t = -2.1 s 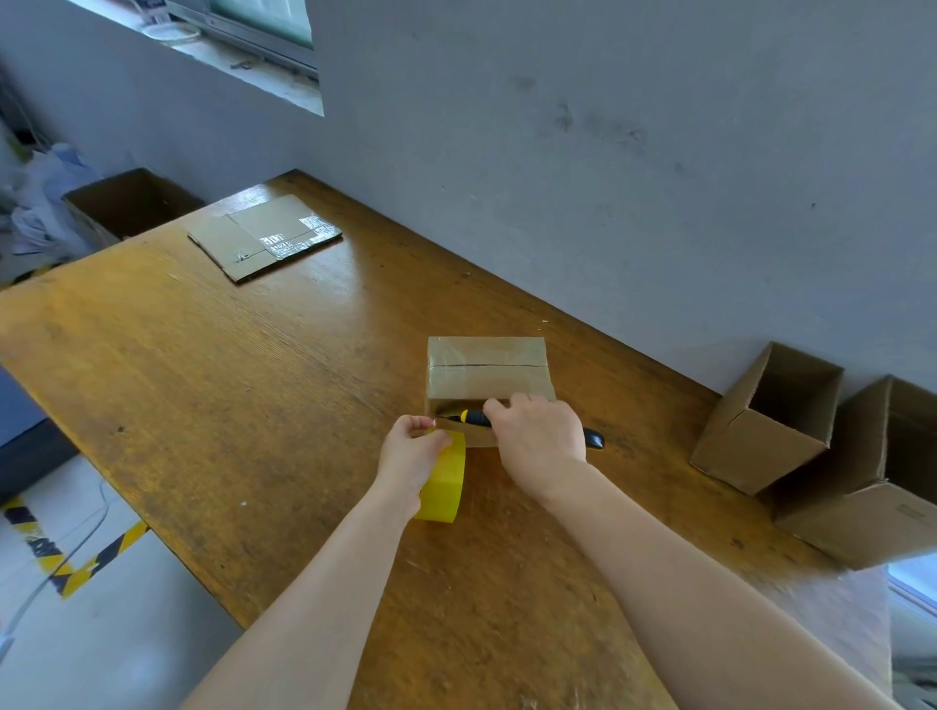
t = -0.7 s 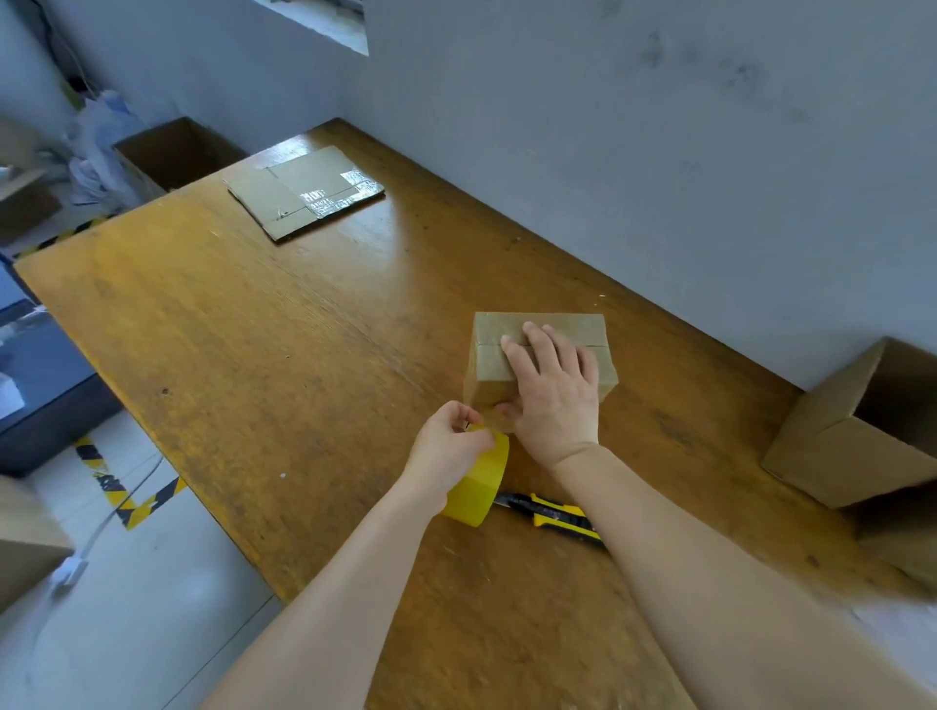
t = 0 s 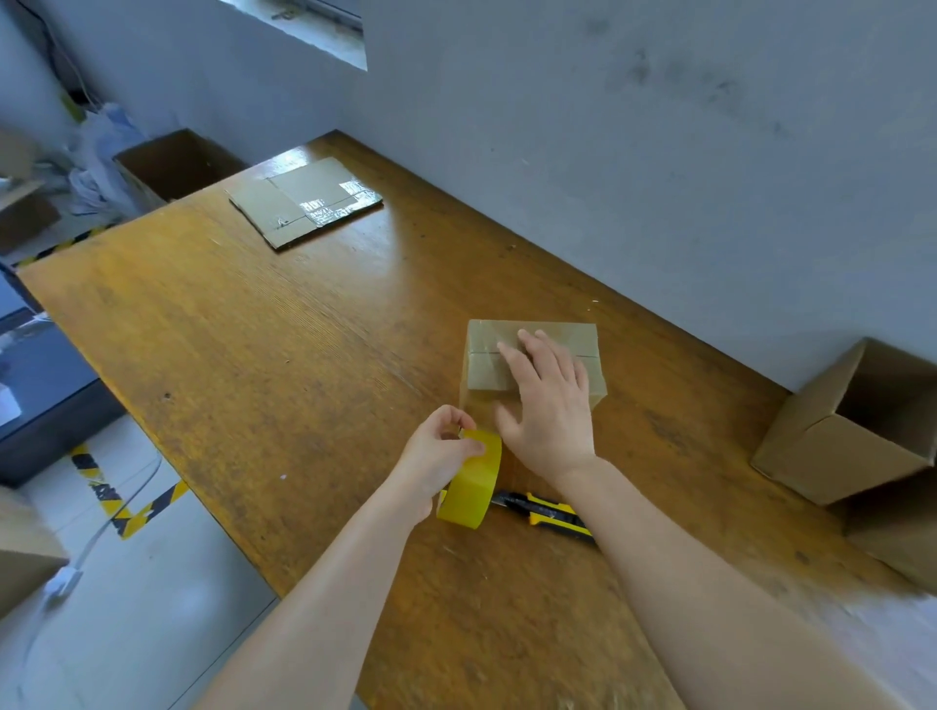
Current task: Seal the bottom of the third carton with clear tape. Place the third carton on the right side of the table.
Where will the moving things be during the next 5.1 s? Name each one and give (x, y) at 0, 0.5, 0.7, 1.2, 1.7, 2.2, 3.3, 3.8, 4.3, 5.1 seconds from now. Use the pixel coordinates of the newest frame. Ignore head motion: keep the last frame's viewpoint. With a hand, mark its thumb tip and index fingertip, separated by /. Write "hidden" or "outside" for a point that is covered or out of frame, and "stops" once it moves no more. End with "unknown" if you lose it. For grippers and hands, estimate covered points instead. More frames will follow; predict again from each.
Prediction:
small brown cardboard carton: (527, 366) (527, 366) (527, 366) (527, 366) (535, 375) (529, 379) (588, 416) (644, 420) (752, 386) (768, 374)
yellowish roll of clear tape: (471, 479) (476, 476) (465, 482) (421, 484) (419, 494) stops
left hand: (483, 440)/(475, 430) (474, 428)/(477, 448) (465, 438)/(462, 420) (458, 535)/(448, 515) (505, 391)/(500, 320) (481, 319)/(475, 351) (587, 443)/(565, 357) (638, 405)/(620, 386) (739, 368)/(731, 342) (741, 381)/(732, 346)
right hand: (500, 404)/(506, 353) (482, 448)/(486, 454) (472, 461)/(474, 456) (547, 392)/(565, 353) (537, 395)/(588, 329) (550, 374)/(594, 346) (664, 373)/(638, 390) (717, 430)/(711, 420) (793, 404)/(834, 392) (803, 396)/(848, 387)

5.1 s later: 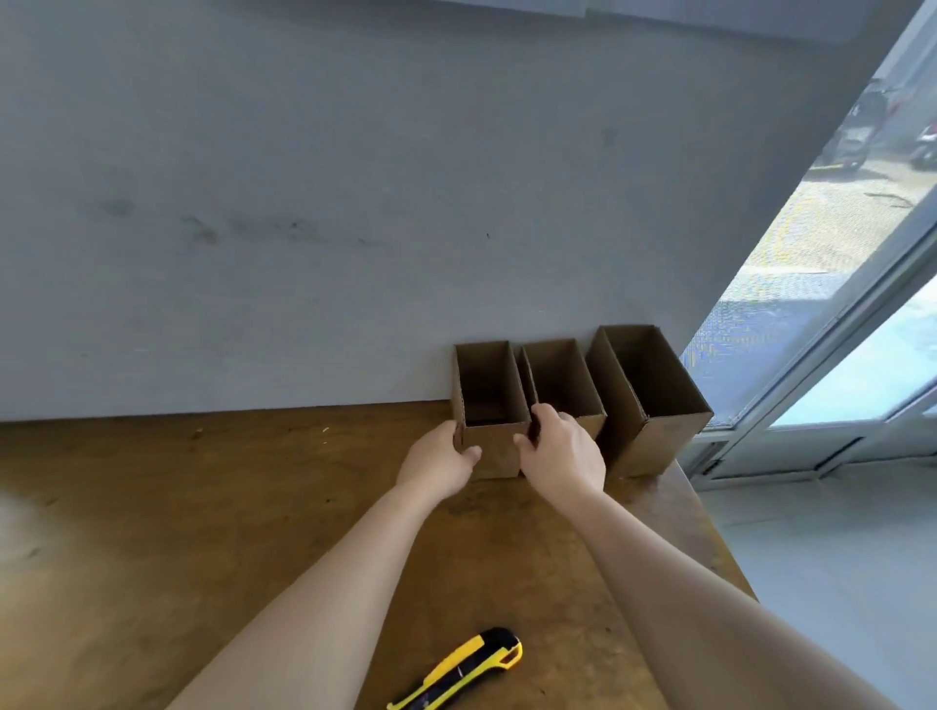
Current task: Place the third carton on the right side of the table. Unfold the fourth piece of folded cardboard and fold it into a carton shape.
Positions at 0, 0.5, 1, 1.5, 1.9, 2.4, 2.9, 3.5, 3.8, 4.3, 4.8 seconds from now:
foldable cardboard carton with shiny tape patches: outside outside outside outside outside outside outside outside outside outside (606, 685)
left hand: (477, 442)/(454, 412) (295, 643)/(281, 596) outside outside outside outside outside outside outside outside outside
right hand: (520, 428)/(537, 399) (408, 623)/(407, 563) outside outside outside outside outside outside outside outside outside

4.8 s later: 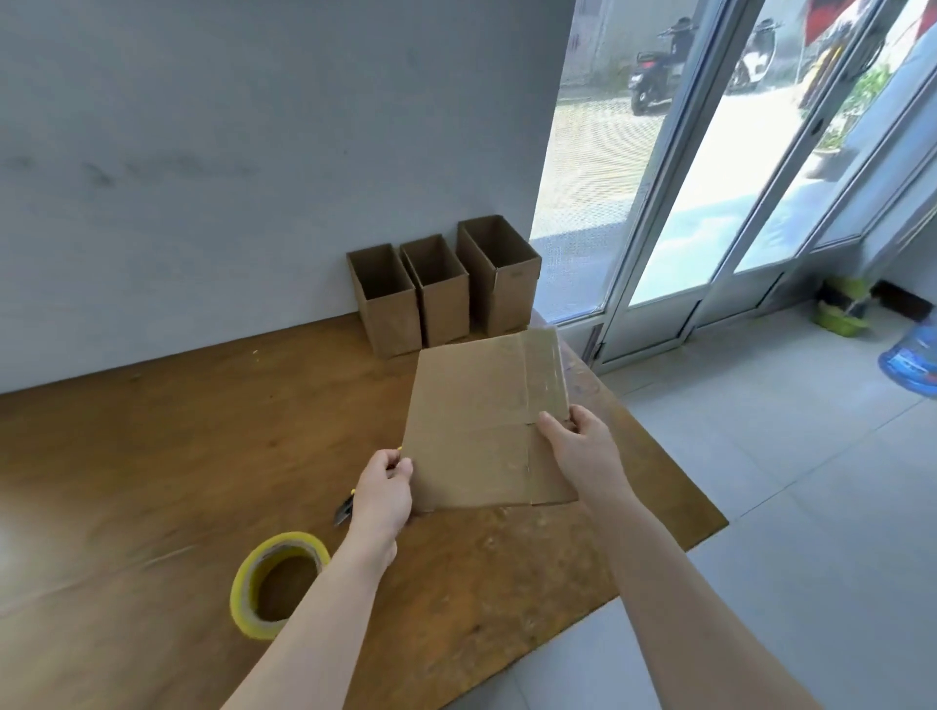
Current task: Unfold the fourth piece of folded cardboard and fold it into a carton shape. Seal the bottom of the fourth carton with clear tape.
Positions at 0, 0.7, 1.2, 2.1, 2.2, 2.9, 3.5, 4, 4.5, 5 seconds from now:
foldable cardboard carton with shiny tape patches: (488, 422) (522, 442) (512, 447) (480, 445) (478, 445) (480, 440) (478, 449) (479, 448) (475, 456) (474, 457)
left hand: (399, 456)/(409, 455) (487, 421)/(477, 422) (490, 403)/(496, 418) (416, 423)/(426, 430) (414, 420)/(422, 425) (383, 402)/(409, 405) (420, 451)/(409, 423) (400, 426)/(412, 412) (420, 446)/(419, 440) (322, 603)/(301, 576)
right hand: (542, 408)/(543, 409) (523, 415)/(532, 417) (501, 418)/(498, 423) (517, 422)/(491, 361) (516, 424)/(478, 362) (496, 417)/(524, 434) (510, 446)/(497, 431) (485, 425)/(487, 371) (470, 437)/(455, 419) (446, 459)/(439, 451)

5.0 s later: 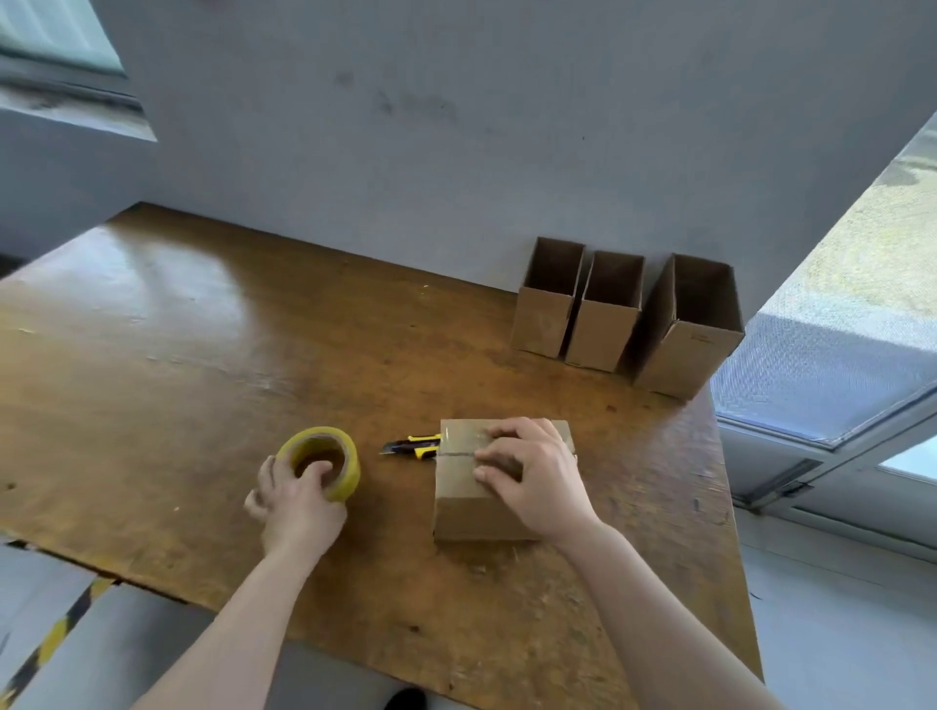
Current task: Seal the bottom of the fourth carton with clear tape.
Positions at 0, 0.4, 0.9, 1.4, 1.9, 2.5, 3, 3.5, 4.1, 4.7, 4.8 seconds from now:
foldable cardboard carton with shiny tape patches: (495, 480) (494, 479) (490, 496) (498, 497) (498, 497) (498, 497) (498, 497) (498, 497) (498, 497) (514, 494) (510, 497)
yellowish roll of clear tape: (319, 464) (347, 432) (477, 415) (498, 416) (501, 397) (520, 440) (511, 440) (515, 437) stops
left hand: (330, 501)/(332, 470) (349, 445)/(344, 431) (459, 393)/(474, 390) (468, 383)/(481, 389) (456, 399)/(478, 409) (451, 435)/(467, 443) (458, 411)/(461, 434) (413, 427)/(419, 451) (431, 449)/(442, 470) (459, 429)/(449, 418) (448, 417)/(468, 430)
right hand: (476, 463)/(477, 453) (477, 463)/(476, 453) (494, 460)/(491, 444) (539, 435)/(513, 409) (514, 420)/(501, 416) (511, 386)/(538, 429) (492, 380)/(517, 423) (480, 390)/(515, 417) (466, 388)/(494, 394) (468, 389)/(498, 400) (467, 387)/(504, 400)

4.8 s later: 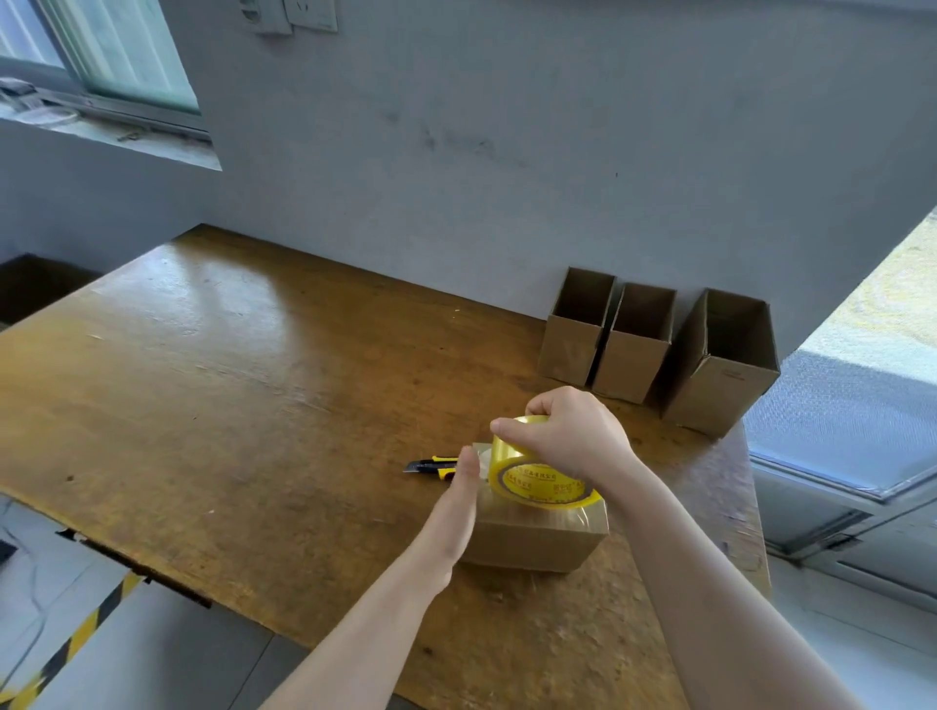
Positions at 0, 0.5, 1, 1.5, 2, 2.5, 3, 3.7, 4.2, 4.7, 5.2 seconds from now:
foldable cardboard carton with shiny tape patches: (530, 523) (539, 521) (537, 514) (535, 513) (544, 509) (545, 507) (543, 508) (390, 506) (344, 485) (335, 478) (332, 474)
yellowish roll of clear tape: (543, 466) (546, 463) (613, 477) (619, 476) (667, 487) (674, 509) (654, 526) (484, 564) (428, 556) (426, 562) (412, 551)
left hand: (473, 439)/(491, 454) (476, 440)/(499, 449) (480, 440)/(493, 446) (476, 442)/(490, 442) (478, 443)/(489, 439) (480, 443)/(487, 442) (483, 444)/(468, 432) (416, 477)/(363, 444) (364, 459)/(325, 421) (395, 477)/(321, 429) (382, 486)/(319, 427)
right hand: (493, 411)/(528, 426) (525, 404)/(546, 446) (569, 419)/(606, 452) (581, 434)/(604, 459) (608, 438)/(657, 468) (616, 458)/(674, 481) (602, 471)/(647, 503) (451, 488)/(480, 525) (395, 509)/(406, 520) (385, 507)/(398, 526) (377, 547)/(385, 532)

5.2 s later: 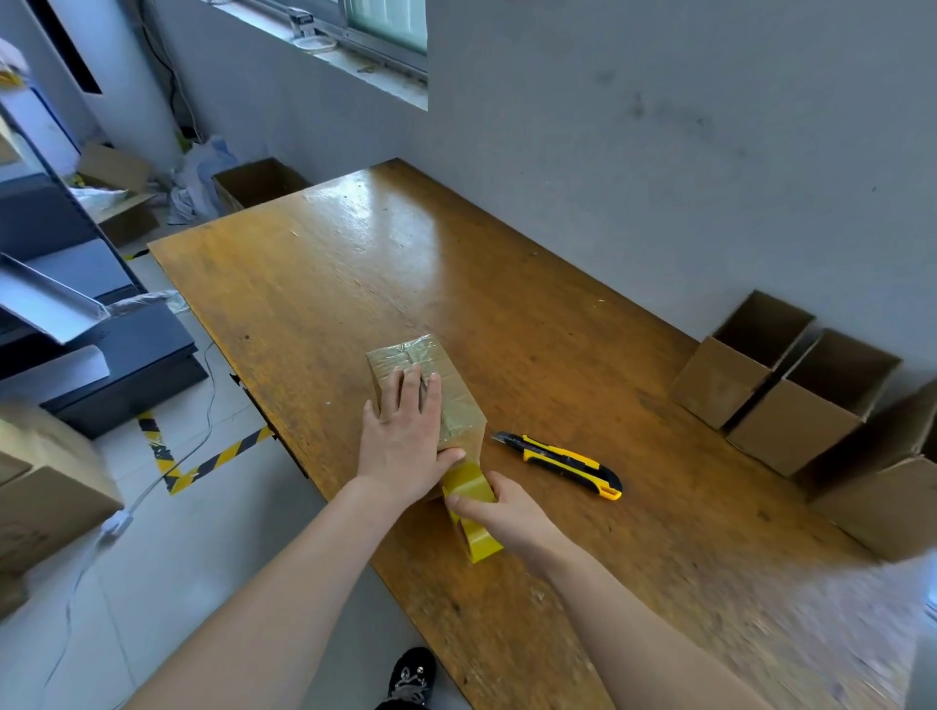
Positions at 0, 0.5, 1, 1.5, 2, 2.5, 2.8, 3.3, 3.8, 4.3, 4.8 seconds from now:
yellowish roll of clear tape: (473, 512) (469, 505) (443, 503) (440, 500) (436, 500) (431, 504) (431, 502) (421, 511) (417, 509) (410, 513) (416, 519)
yellow and black utility knife: (562, 463) (562, 463) (562, 463) (541, 490) (492, 435) (487, 448) (491, 443) (512, 522) (483, 513) stops
left hand: (467, 442)/(430, 365) (376, 433)/(380, 444) (437, 466)/(423, 453) (431, 457)/(425, 453) (430, 458)/(424, 452) (430, 456)/(423, 453) (430, 454)/(421, 451) (428, 465)/(420, 462) (410, 447)/(418, 458) (411, 453)/(418, 454) (419, 458)/(425, 462)
right hand: (443, 493)/(455, 484) (442, 491)/(453, 476) (506, 447)/(508, 438) (544, 504)/(552, 485) (490, 438)/(495, 429) (485, 439)/(482, 435) (491, 428)/(488, 435) (507, 524)/(526, 521) (411, 438)/(430, 379) (401, 449)/(428, 395) (438, 436)/(424, 373)

